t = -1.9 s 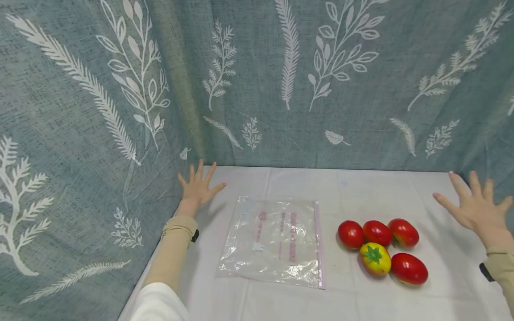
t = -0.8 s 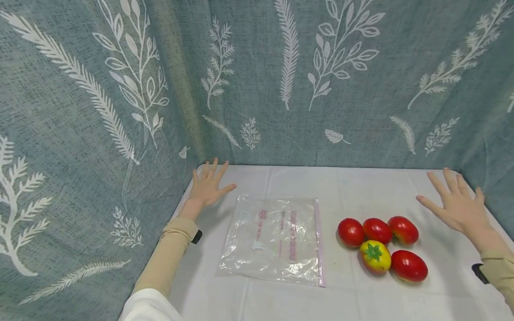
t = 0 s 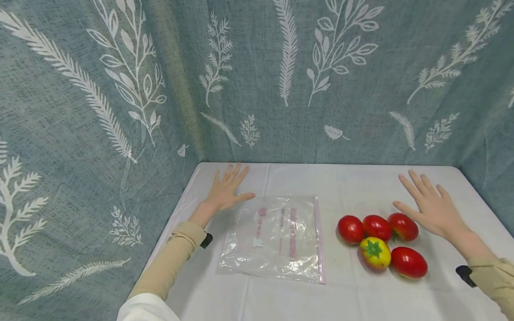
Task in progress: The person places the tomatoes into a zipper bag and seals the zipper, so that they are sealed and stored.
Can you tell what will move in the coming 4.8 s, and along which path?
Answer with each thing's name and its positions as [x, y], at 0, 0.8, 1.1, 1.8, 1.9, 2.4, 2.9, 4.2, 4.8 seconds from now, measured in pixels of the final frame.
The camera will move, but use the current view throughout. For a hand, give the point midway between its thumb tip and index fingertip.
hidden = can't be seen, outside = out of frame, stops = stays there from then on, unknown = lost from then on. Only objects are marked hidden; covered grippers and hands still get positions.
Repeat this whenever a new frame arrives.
right hand: [383, 189] [358, 201] [348, 203] [327, 221] [323, 224] [315, 243] [314, 254] [309, 258] [309, 257]

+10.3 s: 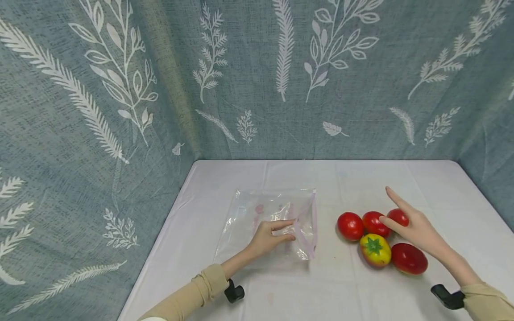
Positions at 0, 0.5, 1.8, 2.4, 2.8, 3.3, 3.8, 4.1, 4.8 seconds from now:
red tomato with yellowish top: [402, 222] [402, 222] [402, 222] [402, 222] [403, 222] [407, 220] [410, 217] [412, 214] [415, 207]
right hand: [369, 202] [384, 200] [391, 216] [389, 218] [390, 219] [394, 217] [398, 213] [401, 211] [407, 205]

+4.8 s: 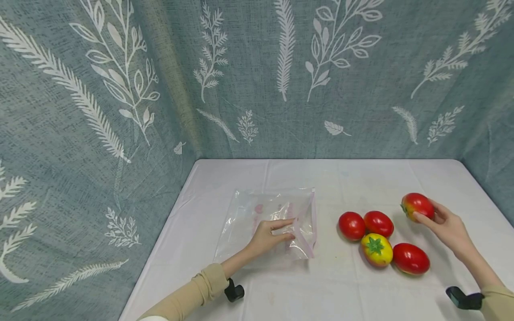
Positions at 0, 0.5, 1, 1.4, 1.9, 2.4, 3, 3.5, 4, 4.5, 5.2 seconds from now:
red tomato with yellowish top: [418, 207] [417, 203] [411, 202] [405, 201] [400, 201] [391, 201] [378, 202] [368, 203] [356, 203] [344, 208] [328, 215]
right hand: [409, 205] [409, 202] [403, 200] [397, 198] [392, 199] [382, 198] [368, 198] [358, 198] [346, 199] [334, 203] [318, 211]

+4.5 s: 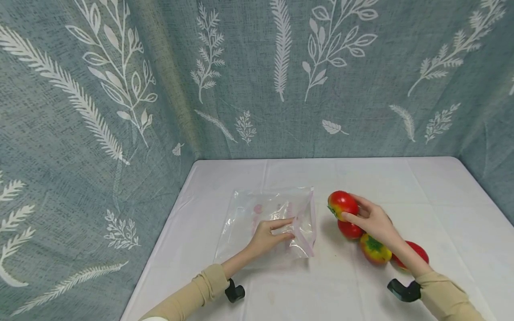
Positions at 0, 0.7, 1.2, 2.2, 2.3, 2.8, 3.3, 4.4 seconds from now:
red tomato with yellowish top: [343, 206] [327, 213] [318, 219] [309, 227] [308, 227] [302, 229] [297, 229] [286, 224]
right hand: [333, 202] [317, 210] [309, 217] [297, 224] [296, 224] [291, 225] [287, 224] [281, 224]

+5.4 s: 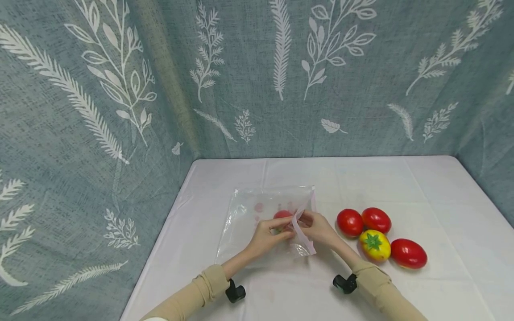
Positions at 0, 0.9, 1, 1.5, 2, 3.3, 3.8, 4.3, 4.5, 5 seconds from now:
right hand: [282, 218] [295, 217] [296, 217] [299, 216] [306, 214] [323, 208] [330, 206] [343, 202] [350, 201] [361, 200]

